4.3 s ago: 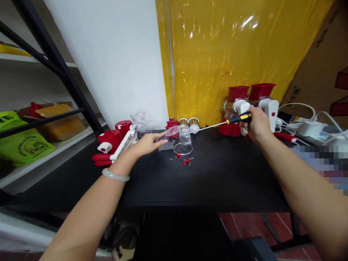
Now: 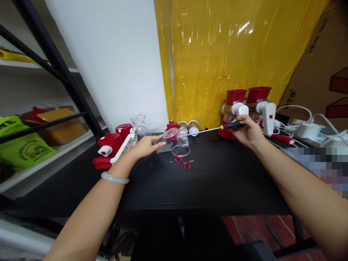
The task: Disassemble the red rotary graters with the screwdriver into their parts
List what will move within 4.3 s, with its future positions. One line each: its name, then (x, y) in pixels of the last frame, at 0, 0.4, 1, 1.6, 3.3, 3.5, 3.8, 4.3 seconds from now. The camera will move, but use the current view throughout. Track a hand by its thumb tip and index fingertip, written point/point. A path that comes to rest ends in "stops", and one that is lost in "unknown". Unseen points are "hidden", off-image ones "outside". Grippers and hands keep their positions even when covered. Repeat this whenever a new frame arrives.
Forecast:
right hand: (238, 120)/(241, 120) (236, 117)/(239, 121) (237, 117)/(240, 119) (236, 117)/(240, 119) (247, 115)/(240, 119) unknown

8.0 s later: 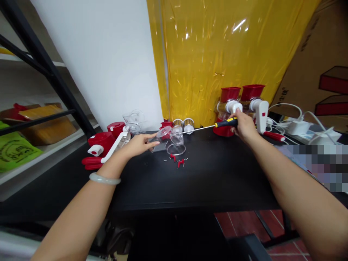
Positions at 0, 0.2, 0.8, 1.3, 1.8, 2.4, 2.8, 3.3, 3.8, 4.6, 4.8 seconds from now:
black and yellow screwdriver: (216, 125) (214, 126) (214, 133) (208, 126) (202, 133) (212, 124) (209, 123) (205, 130) (202, 134) (200, 132) (198, 133)
clear plastic grater housing: (170, 139) (168, 139) (163, 137) (150, 108) (145, 110) (152, 113) (172, 123) (147, 114) (142, 112) (171, 70) (171, 65)
left hand: (159, 144)/(159, 134) (159, 149)/(158, 134) (156, 147)/(155, 131) (140, 102)/(135, 103) (157, 122)/(142, 116) (162, 124)/(144, 118) (175, 133)/(158, 124) (155, 121)/(148, 120) (151, 119)/(145, 119) (175, 86)/(161, 75) (175, 84)/(160, 70)
right hand: (234, 111)/(231, 119) (227, 115)/(228, 122) (216, 136)/(221, 136) (207, 131)/(212, 135) (201, 138)/(206, 142) (207, 129)/(210, 134) (204, 130)/(205, 132) (206, 136)/(208, 138) (203, 140)/(206, 141) (199, 136)/(199, 142) (196, 138)/(195, 144)

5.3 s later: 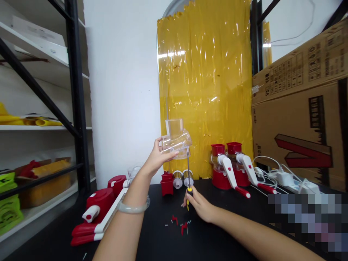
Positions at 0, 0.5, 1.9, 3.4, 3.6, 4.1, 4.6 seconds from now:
black and yellow screwdriver: (190, 188) (190, 189) (191, 190) (194, 191) stops
right hand: (188, 193)/(187, 199) (187, 199)/(187, 193) (190, 197)/(190, 179) (190, 201)/(190, 182) (191, 200)/(190, 181) (191, 199)/(191, 182) (190, 201)/(191, 185)

